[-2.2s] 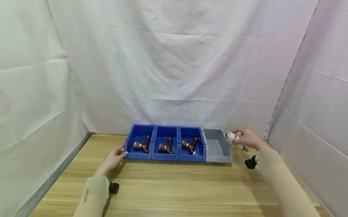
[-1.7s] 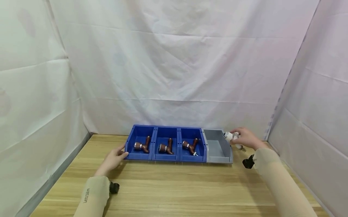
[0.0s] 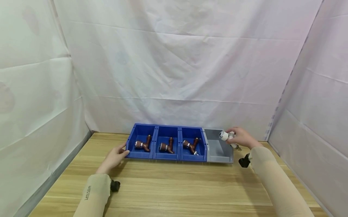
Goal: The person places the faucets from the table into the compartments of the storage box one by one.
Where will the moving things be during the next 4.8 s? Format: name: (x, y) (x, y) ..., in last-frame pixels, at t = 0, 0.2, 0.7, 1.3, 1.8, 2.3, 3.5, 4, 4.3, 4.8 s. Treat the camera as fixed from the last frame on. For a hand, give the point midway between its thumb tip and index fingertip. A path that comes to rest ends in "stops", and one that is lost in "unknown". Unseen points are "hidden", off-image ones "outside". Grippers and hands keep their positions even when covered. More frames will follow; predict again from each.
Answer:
white faucet: (229, 137) (229, 138) (227, 138) (225, 138) (224, 139) (223, 139) (221, 141) (219, 142) stops
right hand: (227, 138) (226, 138) (225, 139) (223, 140) (222, 141) (221, 141) (218, 144) (217, 144) stops

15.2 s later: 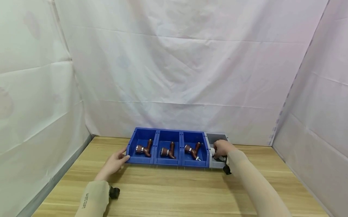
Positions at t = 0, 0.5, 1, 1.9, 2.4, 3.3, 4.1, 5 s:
right hand: (216, 156) (216, 156) (215, 157) (216, 157) (215, 157) (214, 151) (215, 147) (224, 149)

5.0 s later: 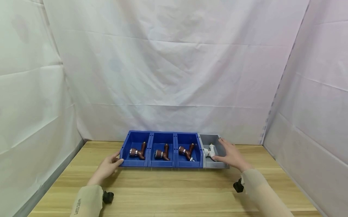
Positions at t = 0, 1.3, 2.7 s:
right hand: (217, 149) (233, 159) (234, 160)

